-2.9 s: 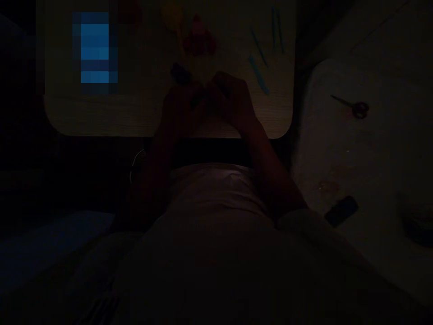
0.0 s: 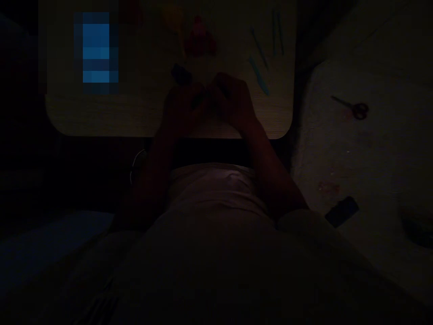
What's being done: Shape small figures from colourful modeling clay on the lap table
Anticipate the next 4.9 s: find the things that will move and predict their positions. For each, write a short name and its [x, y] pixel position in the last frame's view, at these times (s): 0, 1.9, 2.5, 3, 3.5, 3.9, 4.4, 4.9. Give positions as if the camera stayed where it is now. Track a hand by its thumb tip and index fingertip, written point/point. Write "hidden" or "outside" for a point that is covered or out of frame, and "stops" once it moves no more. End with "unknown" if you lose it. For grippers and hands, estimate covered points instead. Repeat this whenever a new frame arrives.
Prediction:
right hand: [201, 80]/[218, 97] [203, 77]/[211, 97] stops

